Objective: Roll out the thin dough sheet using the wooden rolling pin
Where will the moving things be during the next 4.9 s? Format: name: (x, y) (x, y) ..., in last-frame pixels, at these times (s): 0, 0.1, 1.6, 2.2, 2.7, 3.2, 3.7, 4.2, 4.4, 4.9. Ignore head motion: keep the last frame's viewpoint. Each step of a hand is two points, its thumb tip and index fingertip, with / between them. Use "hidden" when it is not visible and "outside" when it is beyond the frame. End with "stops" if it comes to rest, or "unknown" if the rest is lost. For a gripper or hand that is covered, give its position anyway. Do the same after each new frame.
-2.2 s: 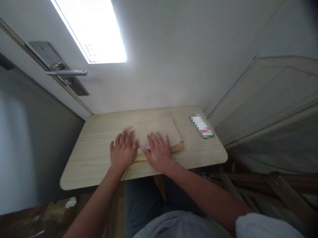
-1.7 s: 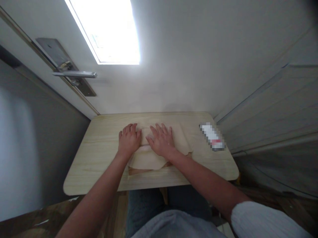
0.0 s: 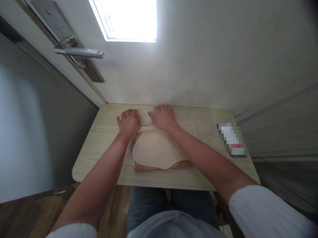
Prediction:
wooden rolling pin: (147, 128) (147, 127) (147, 129) (148, 130) (147, 128) (149, 136) (163, 138) (176, 127) (174, 129) (181, 139)
left hand: (137, 116)/(137, 111) (137, 115)/(137, 111) (137, 117)/(138, 114) (137, 120)/(140, 115) (137, 116)/(138, 112) (141, 130)/(141, 126) (155, 143)/(154, 136) (172, 126)/(169, 122) (171, 114)/(167, 113) (179, 128)/(177, 121)
right hand: (149, 113)/(155, 110) (149, 110)/(155, 110) (148, 113)/(156, 110) (148, 115)/(157, 113) (148, 111)/(156, 108) (151, 130)/(157, 123) (170, 142)/(171, 135) (184, 115)/(185, 111) (183, 119)/(183, 110) (189, 136)/(192, 125)

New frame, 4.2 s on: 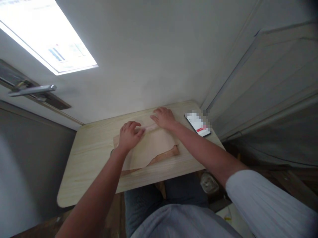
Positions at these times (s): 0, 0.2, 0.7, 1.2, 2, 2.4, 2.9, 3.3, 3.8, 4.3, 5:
wooden rolling pin: (148, 128) (148, 131) (153, 137) (154, 140) (154, 145) (153, 140) (157, 152) (152, 140) (154, 147) (158, 154) (172, 136)
left hand: (143, 129)/(141, 126) (140, 119)/(139, 118) (149, 129)/(147, 124) (149, 133)/(148, 126) (148, 130)/(145, 125) (146, 122)/(145, 119) (152, 144)/(149, 135) (146, 125)/(145, 120) (150, 139)/(149, 130) (153, 148)/(153, 138) (153, 165)/(149, 150)
right hand: (151, 116)/(154, 113) (152, 120)/(152, 112) (158, 133)/(160, 123) (155, 130)/(157, 121) (157, 136)/(157, 126) (154, 129)/(156, 118) (159, 151)/(161, 138) (152, 128)/(154, 118) (156, 142)/(158, 130) (159, 158)/(161, 142) (179, 144)/(181, 138)

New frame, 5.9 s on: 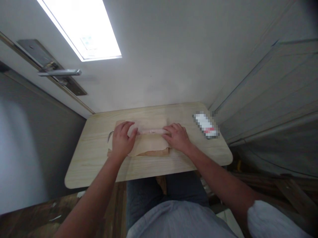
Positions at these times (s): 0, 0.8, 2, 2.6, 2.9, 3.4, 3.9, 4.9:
wooden rolling pin: (150, 132) (153, 129) (156, 138) (165, 118) stops
thin dough sheet: (143, 139) (143, 139) (143, 139) (140, 134) (141, 122) (136, 133) (141, 141) (141, 144)
left hand: (135, 129)/(134, 124) (147, 120)/(148, 114) (145, 154)/(139, 137) (129, 145)/(132, 142) (130, 116)/(131, 115) (105, 98)/(104, 97) (122, 127)/(123, 120) (113, 135)/(114, 133)
right hand: (164, 135)/(163, 130) (162, 122)/(163, 114) (169, 143)/(170, 138) (168, 147)/(171, 136) (167, 134)/(165, 132) (168, 115)/(169, 122) (167, 125)/(166, 127) (165, 124)/(165, 124)

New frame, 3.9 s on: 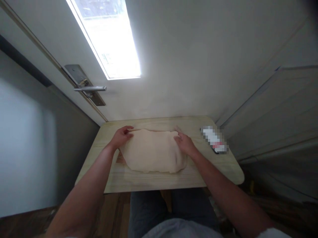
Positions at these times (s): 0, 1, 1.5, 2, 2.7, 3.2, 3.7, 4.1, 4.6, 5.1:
wooden rolling pin: (179, 131) (179, 131) (179, 131) (179, 131) (184, 138) (171, 135) (141, 155) (147, 152) (145, 145) (151, 149)
thin dough sheet: (152, 151) (151, 154) (148, 156) (149, 157) (151, 156) (154, 155) (160, 160) stops
wooden cutting board: (148, 151) (148, 151) (148, 151) (148, 151) (148, 151) (155, 149) (165, 152) stops
left hand: (133, 135)/(134, 129) (126, 143)/(126, 141) (119, 153)/(117, 153) (116, 155)/(114, 155) (119, 152)/(117, 148) (153, 160)/(153, 146) (133, 157)/(133, 152) (145, 151)/(144, 143) (143, 139)/(143, 135) (148, 138)/(149, 138)
right hand: (176, 137)/(174, 138) (174, 135)/(173, 135) (173, 135)/(171, 137) (180, 146)/(178, 144) (186, 143)/(188, 139) (175, 141)/(175, 137) (154, 162)/(150, 156) (158, 152)/(159, 141) (153, 140)/(156, 133) (161, 140)/(163, 135)

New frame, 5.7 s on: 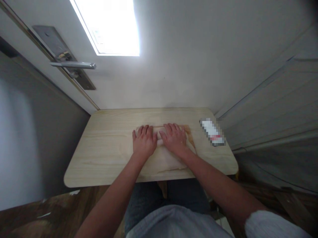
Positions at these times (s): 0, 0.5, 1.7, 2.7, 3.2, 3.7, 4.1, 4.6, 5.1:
wooden rolling pin: (160, 142) (158, 138) (158, 135) (157, 135) (155, 130) (154, 128) (157, 134) (179, 125) (181, 122)
left hand: (156, 134)/(154, 127) (153, 127)/(151, 128) (155, 125)/(152, 127) (152, 128)/(150, 123) (149, 122)/(147, 125) (149, 118)/(147, 123) (154, 131)/(152, 126) (133, 140)/(128, 132) (136, 132)/(135, 133)
right hand: (162, 131)/(165, 125) (161, 125)/(165, 126) (161, 122)/(165, 125) (158, 128)/(161, 122) (158, 121)/(161, 124) (159, 118)/(161, 120) (158, 132)/(161, 126) (180, 132)/(182, 128) (180, 131)/(180, 128)

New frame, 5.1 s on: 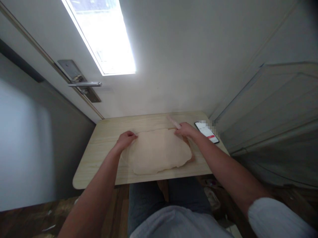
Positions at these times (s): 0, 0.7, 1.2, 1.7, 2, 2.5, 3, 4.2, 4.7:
wooden rolling pin: (176, 125) (169, 128) (169, 127) (183, 130) (184, 131) (178, 133) (179, 138) (162, 147) (162, 143)
thin dough sheet: (157, 151) (160, 152) (159, 152) (166, 158) (168, 158) (162, 161) stops
left hand: (136, 136)/(135, 138) (144, 138)/(145, 139) (140, 140)/(139, 139) (142, 146)/(140, 149) (144, 149)/(142, 153) (137, 152)/(136, 155) (134, 152)/(132, 151) (157, 148)/(153, 137) (154, 140)/(151, 133)
right hand: (176, 133)/(177, 131) (163, 133)/(162, 131) (169, 135)/(172, 135) (184, 141)/(188, 141) (183, 139)/(187, 140) (179, 141)/(180, 142) (180, 144)/(181, 139) (170, 141)/(172, 133) (168, 134)/(168, 127)

